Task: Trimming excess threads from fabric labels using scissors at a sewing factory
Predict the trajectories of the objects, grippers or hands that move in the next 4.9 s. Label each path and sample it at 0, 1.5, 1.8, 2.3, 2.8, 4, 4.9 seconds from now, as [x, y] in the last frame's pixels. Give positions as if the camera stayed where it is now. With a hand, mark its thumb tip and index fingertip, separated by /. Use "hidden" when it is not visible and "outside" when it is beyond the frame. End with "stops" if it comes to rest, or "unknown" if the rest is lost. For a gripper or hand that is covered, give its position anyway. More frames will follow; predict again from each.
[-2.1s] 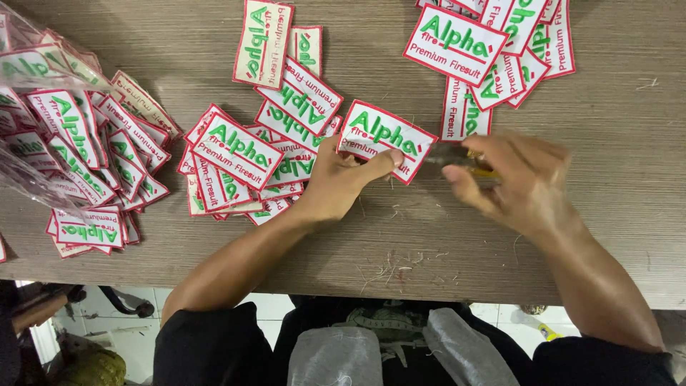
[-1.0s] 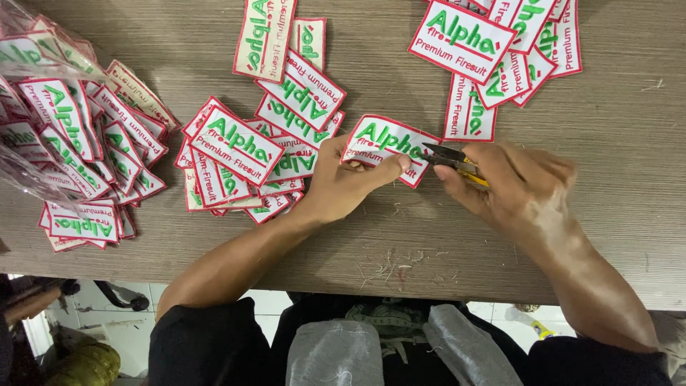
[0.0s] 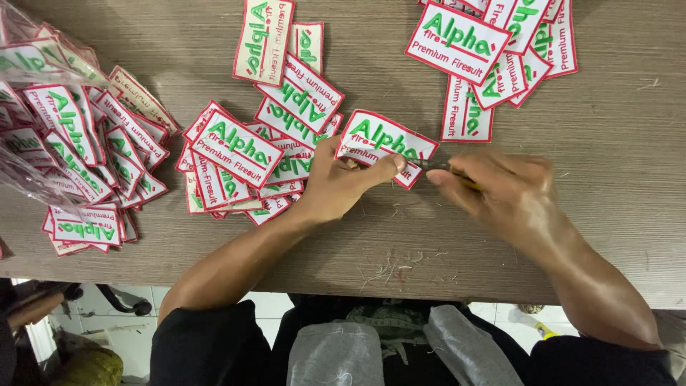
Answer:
red-bordered Alpha fabric label: [387, 146] [398, 152] [399, 153] [403, 159] [410, 161] [402, 158] [422, 139]
yellow-handled thread snips: [448, 172] [453, 164] [452, 166] [461, 169] [534, 126] [455, 160] [491, 158]
left hand: [396, 171]/[387, 170] [402, 161]/[406, 169] [400, 162]/[405, 170] [400, 165]/[409, 176] [404, 166]/[414, 177] [404, 163]/[401, 176] [356, 114]/[375, 114]
right hand: [435, 172]/[454, 167] [432, 165]/[460, 153] [432, 167]/[457, 158] [438, 169]/[466, 176] [507, 110]/[499, 128] [434, 166]/[464, 154] [464, 148]/[463, 170]

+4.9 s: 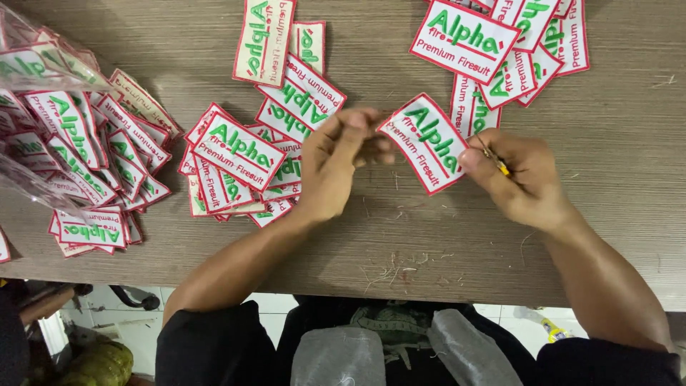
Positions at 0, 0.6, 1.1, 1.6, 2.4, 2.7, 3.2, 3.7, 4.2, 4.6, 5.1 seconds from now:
red-bordered Alpha fabric label: [426, 142] [427, 159] [386, 149] [388, 156] [388, 152] [390, 150] [408, 148] [429, 163] [434, 127] [453, 141] [453, 150]
yellow-handled thread snips: [496, 161] [464, 154] [472, 173] [463, 172] [460, 175] [480, 177] [477, 169] [502, 158] [482, 170] [450, 160] [495, 180]
left hand: [358, 118]/[378, 116] [419, 179]/[426, 168] [394, 158]/[393, 155] [401, 173]/[394, 162] [400, 169]/[404, 135] [402, 170]/[401, 162] [336, 102]/[347, 97] [391, 150]/[404, 131] [391, 141]/[397, 139] [395, 148]/[400, 145] [402, 163]/[404, 169]
right hand: [469, 151]/[468, 173] [426, 165]/[440, 137] [448, 180]/[470, 161] [438, 175]/[468, 165] [434, 177]/[465, 169] [453, 180]/[472, 178] [452, 165]/[457, 174] [477, 168]/[482, 180] [465, 180]/[485, 155] [431, 162]/[461, 157] [450, 176]/[491, 126]

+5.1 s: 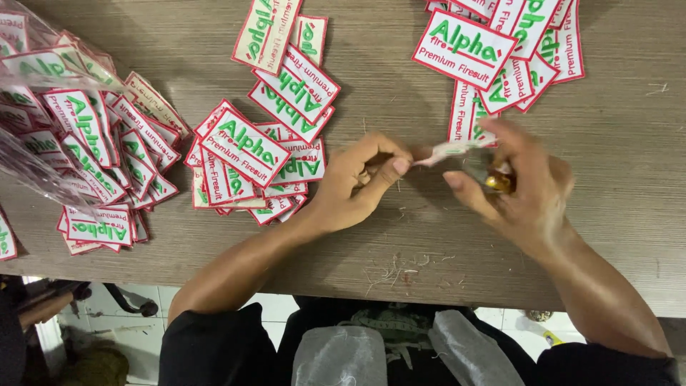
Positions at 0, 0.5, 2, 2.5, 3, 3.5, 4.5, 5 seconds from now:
red-bordered Alpha fabric label: [454, 150] [426, 149] [431, 154] [437, 152] [428, 150] [437, 150] [416, 146] [432, 163]
yellow-handled thread snips: [495, 179] [421, 200] [451, 169] [443, 167] [482, 154] [501, 145] [476, 169] [481, 165]
left hand: [406, 161]/[408, 168] [380, 136]/[389, 135] [397, 147]/[406, 147] [403, 157]/[413, 159] [357, 119]/[365, 123] [398, 154]/[407, 121] [407, 143]/[411, 149] [362, 116]/[378, 118]
right hand: [452, 176]/[491, 128] [420, 172]/[423, 176] [434, 170]/[457, 165] [432, 165]/[451, 165] [458, 147]/[461, 155] [466, 139]/[463, 160] [471, 205]/[460, 148] [448, 162]/[454, 176]

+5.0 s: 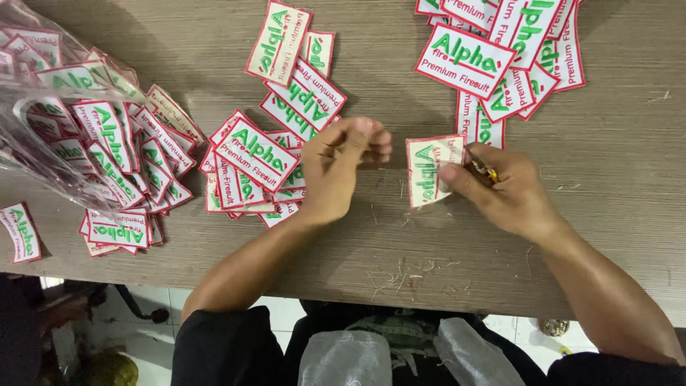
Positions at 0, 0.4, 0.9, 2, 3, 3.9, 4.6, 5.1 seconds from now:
red-bordered Alpha fabric label: [434, 168] [428, 175] [422, 167] [422, 175] [421, 175] [415, 164] [416, 143] [415, 138]
yellow-handled thread snips: [482, 169] [473, 173] [464, 163] [468, 163] [469, 169] [457, 164] [493, 170] [457, 218]
left hand: [366, 123]/[381, 124] [421, 164]/[425, 148] [411, 160]/[413, 143] [425, 165]/[429, 139] [413, 165]/[416, 144] [415, 180]/[422, 160] [425, 172]/[424, 157] [420, 166]/[417, 153]
right hand: [450, 166]/[456, 180] [444, 171]/[451, 158] [452, 164]/[475, 146] [449, 160]/[473, 142] [441, 181]/[453, 157] [435, 172]/[465, 153] [444, 162]/[460, 142] [442, 202]/[433, 195]

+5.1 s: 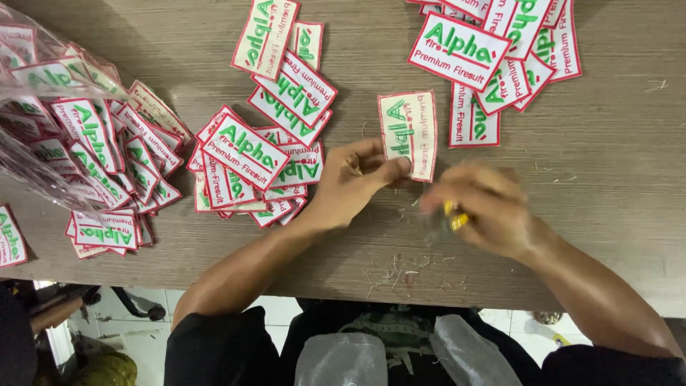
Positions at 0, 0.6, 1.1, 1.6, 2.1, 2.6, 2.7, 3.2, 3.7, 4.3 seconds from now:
red-bordered Alpha fabric label: [408, 135] [380, 136] [384, 139] [427, 111] [398, 159] [386, 164] [384, 164] [391, 174] [392, 173] [410, 194]
yellow-handled thread snips: [452, 218] [461, 167] [460, 173] [505, 151] [526, 152] [492, 156] [483, 162] [477, 165] [479, 165] [526, 151]
left hand: [413, 164]/[411, 150] [404, 165]/[412, 158] [405, 170]/[414, 165] [426, 205]/[442, 206] [410, 172]/[411, 171] [377, 165]/[388, 150] [379, 165]/[386, 150] [393, 176]/[398, 158] [392, 175]/[397, 158] [398, 191]/[416, 183]
right hand: [437, 200]/[427, 194] [441, 174]/[468, 160] [441, 177]/[467, 171] [465, 147]/[472, 150] [487, 143]/[492, 148] [482, 164]/[481, 168] [471, 172]/[472, 183] [460, 167]/[470, 181] [464, 164]/[477, 176] [494, 145]/[467, 132]

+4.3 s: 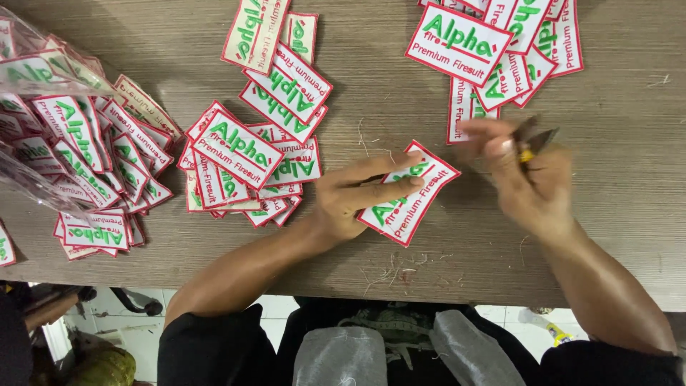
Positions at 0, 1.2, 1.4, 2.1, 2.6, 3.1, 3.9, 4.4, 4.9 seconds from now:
red-bordered Alpha fabric label: [408, 193] [449, 134] [444, 138] [420, 138] [423, 140] [439, 137] [432, 137] [431, 148] [436, 149]
yellow-handled thread snips: [527, 148] [552, 149] [545, 150] [457, 160] [459, 167] [521, 145] [507, 159] [448, 163] [446, 168]
left hand: [396, 190]/[414, 181] [417, 186]/[420, 160] [406, 179]/[415, 164] [397, 158]/[399, 131] [399, 162]/[403, 133] [415, 186]/[420, 162] [394, 152]/[400, 134] [405, 170]/[411, 140] [412, 178]/[423, 156]
right hand: [495, 142]/[466, 128] [503, 127]/[504, 140] [498, 129]/[497, 143] [438, 163]/[473, 150] [438, 169]/[462, 162] [476, 140]/[484, 142] [486, 173]/[498, 142] [427, 170]/[454, 148] [424, 171]/[454, 153]

